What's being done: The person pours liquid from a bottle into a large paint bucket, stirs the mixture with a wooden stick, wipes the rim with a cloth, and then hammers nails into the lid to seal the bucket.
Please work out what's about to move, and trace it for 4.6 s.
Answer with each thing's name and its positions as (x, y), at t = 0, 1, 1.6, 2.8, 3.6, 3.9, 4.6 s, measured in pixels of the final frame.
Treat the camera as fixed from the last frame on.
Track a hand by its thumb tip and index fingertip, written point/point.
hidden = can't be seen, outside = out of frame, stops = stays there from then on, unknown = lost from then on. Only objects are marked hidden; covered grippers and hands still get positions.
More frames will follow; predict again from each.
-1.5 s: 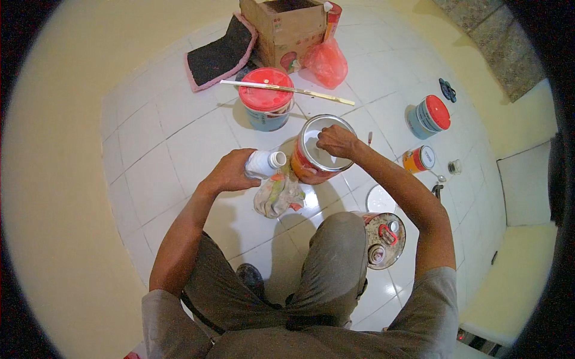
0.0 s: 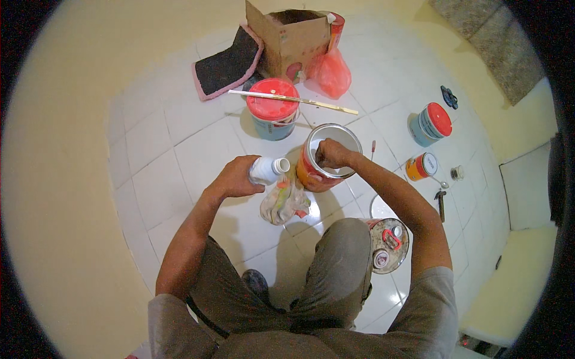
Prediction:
white plastic bottle: (266, 170) (286, 152) (281, 148) (276, 149) (313, 149) (315, 149) (319, 150)
small white paint scoop: hidden (332, 146) (336, 145) (329, 123) (362, 135) (363, 135) (367, 135)
left hand: (260, 189)/(261, 164) (291, 170)/(283, 142) (278, 164)/(275, 137) (274, 166)/(270, 139) (308, 164)/(305, 139) (312, 167)/(307, 140) (316, 169)/(315, 143)
right hand: (320, 163)/(321, 157) (343, 145)/(343, 141) (346, 144)/(346, 140) (341, 125)/(342, 122) (375, 127)/(373, 120) (378, 123)/(374, 119) (379, 120)/(374, 117)

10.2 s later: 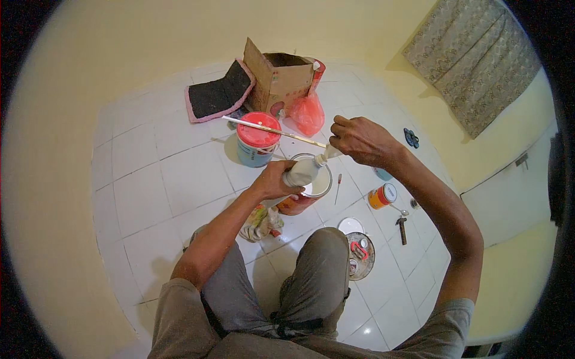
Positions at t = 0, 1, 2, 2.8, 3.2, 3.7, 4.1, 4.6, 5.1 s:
white plastic bottle: (304, 171) (302, 171) (277, 166) (272, 166) (272, 166) (272, 167) (273, 167) (274, 167) (278, 172)
small white paint scoop: (332, 152) (331, 153) (309, 182) (302, 190) hidden hidden hidden (298, 176) (307, 169)
left hand: (300, 189)/(298, 166) (299, 188)/(296, 165) (278, 185)/(272, 161) (274, 183)/(269, 159) (274, 183)/(270, 158) (274, 183)/(269, 158) (275, 184)/(270, 158) (277, 184)/(272, 159) (277, 187)/(277, 164)
right hand: (342, 145)/(344, 142) (339, 148)/(342, 144) (311, 172)/(310, 173) (300, 181)/(300, 178) (296, 182)/(298, 180) (293, 183)/(293, 180) (290, 180)/(291, 176) (298, 173)/(299, 171) (318, 168)/(319, 165)

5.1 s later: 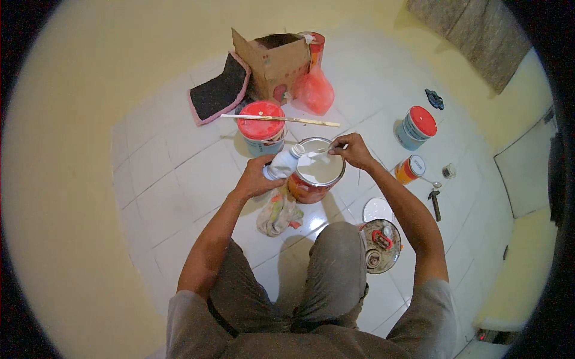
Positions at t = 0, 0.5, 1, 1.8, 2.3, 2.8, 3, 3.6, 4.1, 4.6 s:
white plastic bottle: (283, 163) (282, 154) (270, 157) (280, 157) (299, 161) (308, 161) stops
small white paint scoop: (317, 154) (326, 152) (309, 155) (330, 134) (350, 138) (349, 138) (348, 137) (346, 133) stops
left hand: (284, 180)/(281, 156) (283, 173)/(277, 146) (273, 174)/(266, 149) (283, 176)/(277, 150) (297, 178)/(295, 153) (305, 179)/(301, 153) stops
right hand: (329, 151)/(330, 147) (335, 147)/(336, 144) (316, 152)/(318, 149) (340, 131)/(341, 128) (363, 128)/(362, 124) (362, 124)/(360, 122) (361, 122)/(357, 120) (355, 119)/(351, 116) (355, 116)/(349, 115) (355, 114)/(350, 113)

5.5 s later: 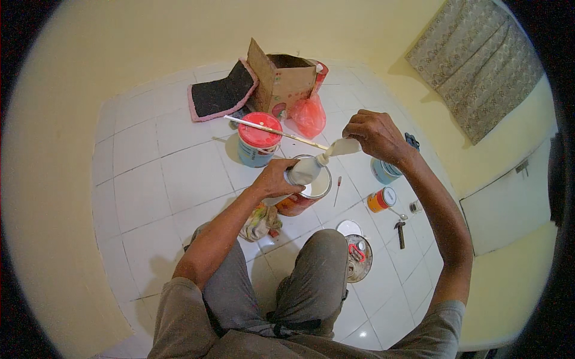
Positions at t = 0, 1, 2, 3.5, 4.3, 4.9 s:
white plastic bottle: (305, 171) (306, 170) (305, 171) (305, 171) (304, 171) (293, 168)
small white paint scoop: (343, 146) (339, 145) (335, 149) (333, 149) (331, 152) (330, 158)
right hand: (353, 135)/(350, 133) (350, 136)/(344, 133) (343, 139)/(341, 136) (339, 139)/(340, 136) (339, 142)/(338, 139) (343, 152)/(338, 149)

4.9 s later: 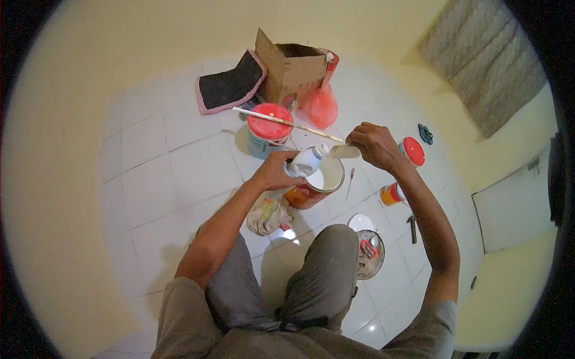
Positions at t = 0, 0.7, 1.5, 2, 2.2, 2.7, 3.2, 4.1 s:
white plastic bottle: (305, 162) (288, 158) (287, 159) (287, 158) (286, 158) (289, 159) stops
small white paint scoop: (344, 152) (319, 179) hidden hidden hidden (311, 175) (323, 172) (337, 160)
left hand: (305, 181)/(304, 156) (292, 178)/(288, 150) (290, 177)/(285, 150) (291, 177)/(286, 149) (289, 177)/(285, 149) (291, 178)/(287, 150) (293, 178)/(290, 153) (291, 177)/(292, 152)
right hand: (358, 145)/(353, 142) (322, 169)/(321, 169) (310, 174)/(312, 172) (303, 174)/(306, 170) (301, 173)/(304, 169) (306, 168)/(309, 166) (323, 163)/(326, 159) (347, 158)/(350, 156)

